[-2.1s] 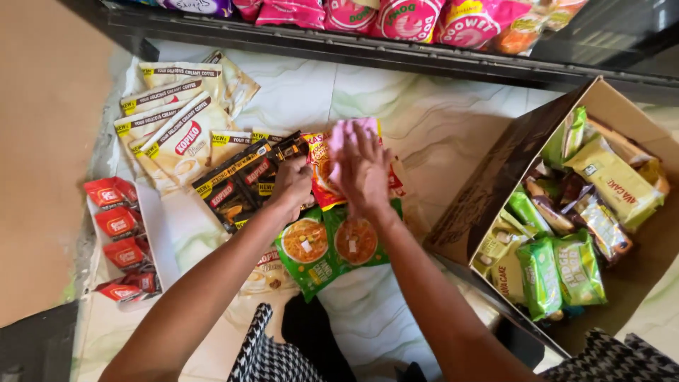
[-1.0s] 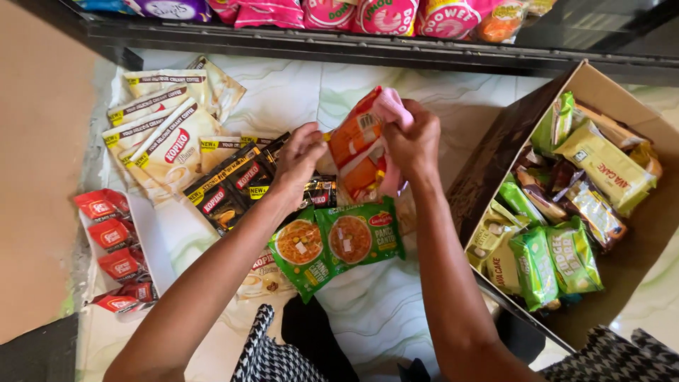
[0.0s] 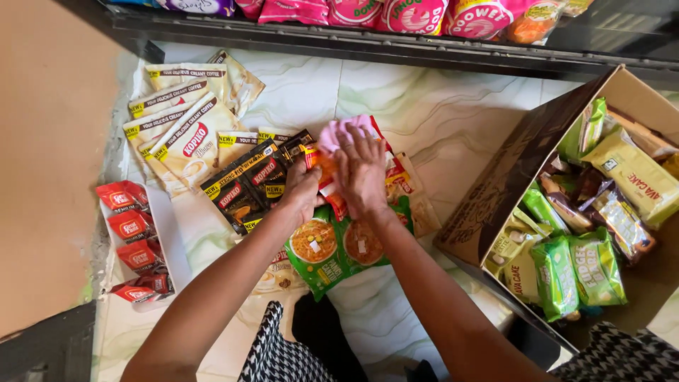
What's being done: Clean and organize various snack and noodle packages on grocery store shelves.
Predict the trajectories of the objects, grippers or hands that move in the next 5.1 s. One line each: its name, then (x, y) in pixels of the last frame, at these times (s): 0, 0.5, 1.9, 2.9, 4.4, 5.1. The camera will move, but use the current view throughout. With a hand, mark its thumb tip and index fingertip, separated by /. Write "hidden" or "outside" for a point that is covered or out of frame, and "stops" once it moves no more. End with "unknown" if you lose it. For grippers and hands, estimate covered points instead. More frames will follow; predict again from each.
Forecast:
red and yellow noodle packet: (342, 175) (336, 155) outside outside hidden hidden
pink cloth: (346, 134) (379, 162) (422, 181) (422, 181) (365, 147) (365, 96)
green Pancit Canton noodle packet: (373, 238) (373, 238) hidden hidden (376, 226) (356, 152)
left hand: (319, 167)/(324, 157) (323, 169)/(320, 152) outside outside (364, 207)/(369, 192) (372, 161)/(366, 134)
right hand: (340, 153)/(341, 130) (350, 149)/(367, 131) outside outside (382, 133)/(378, 125) (367, 115)/(365, 91)

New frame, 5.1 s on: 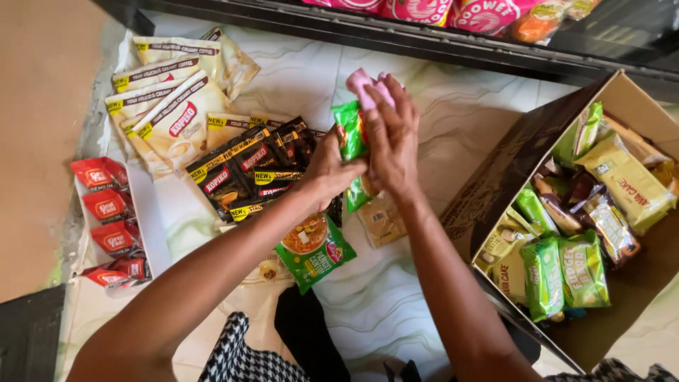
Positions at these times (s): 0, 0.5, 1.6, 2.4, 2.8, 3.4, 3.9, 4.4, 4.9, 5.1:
pink cloth: (367, 90) (381, 87) (408, 86) (351, 106) (407, 108) (417, 176) stops
green Pancit Canton noodle packet: (353, 149) (357, 141) (381, 109) (379, 138) (337, 130) (378, 91) outside outside outside outside
left hand: (368, 158)/(364, 131) (361, 120)/(366, 110) (389, 155)/(370, 75) (345, 147)/(339, 124) (337, 124)/(334, 115) (346, 104)/(336, 71) outside outside outside outside
right hand: (367, 110)/(367, 86) (370, 128)/(369, 99) (398, 108)/(399, 92) (343, 138)/(337, 119) (372, 127)/(383, 108) (414, 118)/(414, 96) outside outside outside outside

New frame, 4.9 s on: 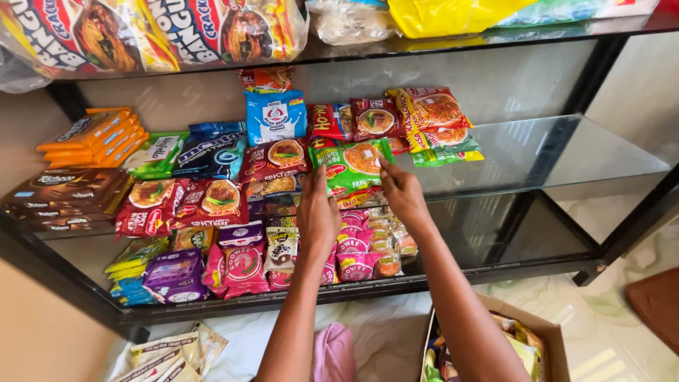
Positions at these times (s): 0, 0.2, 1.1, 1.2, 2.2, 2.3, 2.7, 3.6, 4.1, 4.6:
left hand: (334, 196)/(319, 162) (338, 197)/(323, 158) (345, 198)/(346, 163) (349, 200)/(350, 165) (354, 206)/(356, 168) (355, 207)/(356, 168) (352, 206)/(355, 167) (334, 204)/(334, 167) (315, 205)/(324, 162) (330, 204)/(329, 168)
right hand: (383, 171)/(380, 159) (384, 167)/(387, 154) (396, 198)/(405, 138) (396, 198)/(401, 139) (384, 196)/(366, 161) (382, 195)/(366, 161) (381, 196)/(366, 161) (384, 197)/(376, 164) (396, 196)/(376, 164) (390, 200)/(376, 159)

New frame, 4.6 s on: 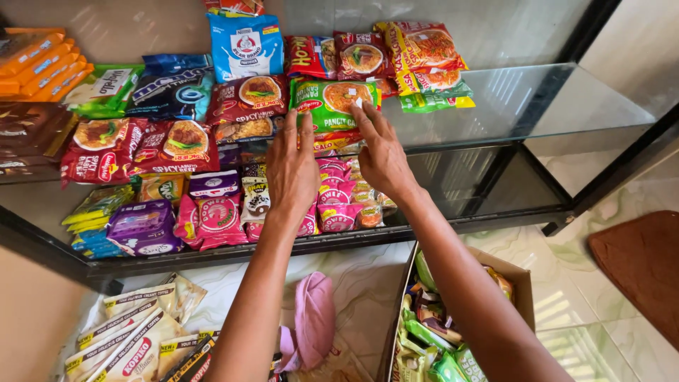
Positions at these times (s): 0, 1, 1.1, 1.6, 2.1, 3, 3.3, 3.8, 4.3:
pink cloth: (312, 320) (312, 320) (312, 320) (312, 320) (305, 289) (305, 262) (286, 276) (304, 265) (341, 247)
green Pancit Canton noodle packet: hidden outside outside outside (245, 334) (289, 295) (283, 306) (301, 272) (289, 282)
left hand: (304, 153)/(303, 111) (277, 208)/(273, 203) (263, 245)/(264, 234) outside/(254, 375) (253, 317)/(256, 311) (277, 302)/(272, 283) (280, 299)/(281, 284) (279, 266)/(297, 268) (275, 288)/(269, 275)
right hand: (371, 149)/(358, 101) (300, 194)/(300, 196) (284, 225)/(288, 221) (265, 379)/(259, 364) (278, 311)/(279, 272) (327, 238)/(309, 231) (292, 284)/(292, 260) (291, 294)/(303, 256) (337, 257)/(341, 247)

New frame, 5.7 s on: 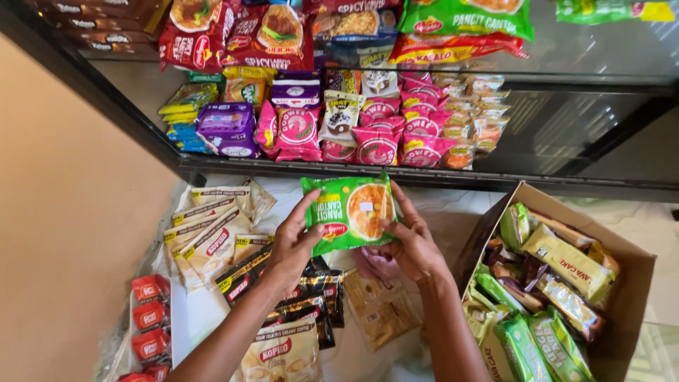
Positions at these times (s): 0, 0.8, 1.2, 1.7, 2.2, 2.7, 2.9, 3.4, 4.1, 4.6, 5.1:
green Pancit Canton noodle packet: (349, 212) (382, 200) (395, 186) (452, 109) outside outside outside outside hidden hidden hidden
pile of mostly black Kopiko sachets: (281, 289) (281, 289) (281, 289) (281, 289) (281, 289) (281, 289) (281, 289) (281, 289) (281, 289) (286, 262) (344, 250)
left hand: (324, 227)/(315, 188) (341, 220)/(341, 169) (350, 205)/(351, 152) (400, 131)/(413, 90) outside outside outside outside (290, 204)/(272, 169) (306, 304)/(255, 254) (344, 283)/(304, 230)
right hand: (383, 221)/(391, 183) (439, 198)/(430, 194) (459, 187)/(452, 185) (530, 112)/(540, 108) outside outside outside outside (299, 199)/(274, 170) (306, 279)/(269, 227) (360, 264)/(334, 217)

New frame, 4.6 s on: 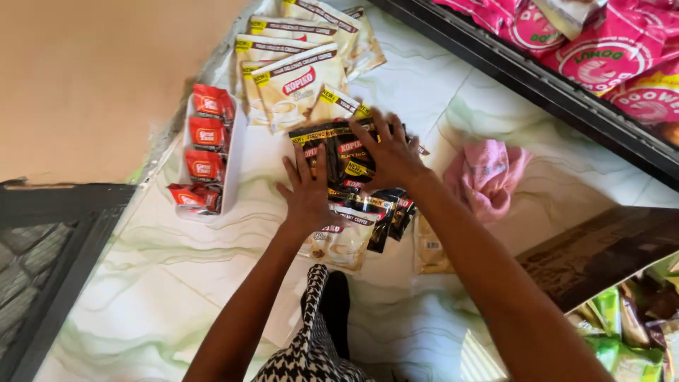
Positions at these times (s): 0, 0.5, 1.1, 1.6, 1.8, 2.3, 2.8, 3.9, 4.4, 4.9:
pink cloth: (486, 177) (486, 177) (486, 177) (486, 177) (486, 177) (486, 177) (486, 177) (578, 217) outside hidden
pile of mostly black Kopiko sachets: (350, 170) (409, 186) (411, 172) (411, 172) (411, 172) (411, 172) (411, 172) (456, 179) (563, 225) (535, 223)
bunch of cream Kopiko sachets: (297, 69) (297, 69) (289, 60) (333, 111) (422, 129) (459, 221) (457, 211) (489, 225) (586, 274) (561, 274)
cardboard box of snack cakes: (610, 297) (610, 297) (610, 297) (610, 297) (610, 297) (610, 297) outside outside outside hidden
left hand: (351, 224)/(319, 145) (407, 223)/(387, 144) (307, 90)/(238, 26) (339, 105)/(308, 53) (416, 132)/(385, 60) (439, 226)/(441, 155) (442, 219)/(427, 142) (473, 241)/(475, 168) (587, 292)/(599, 202) (304, 176)/(250, 151)
right hand: (365, 199)/(352, 121) (431, 211)/(425, 146) (301, 51)/outside (345, 90)/(358, 58) (429, 112)/(440, 72) (487, 205)/(513, 162) (574, 288)/(584, 261) (495, 219)/(516, 186) (597, 271)/(620, 240) (431, 173)/(418, 126)

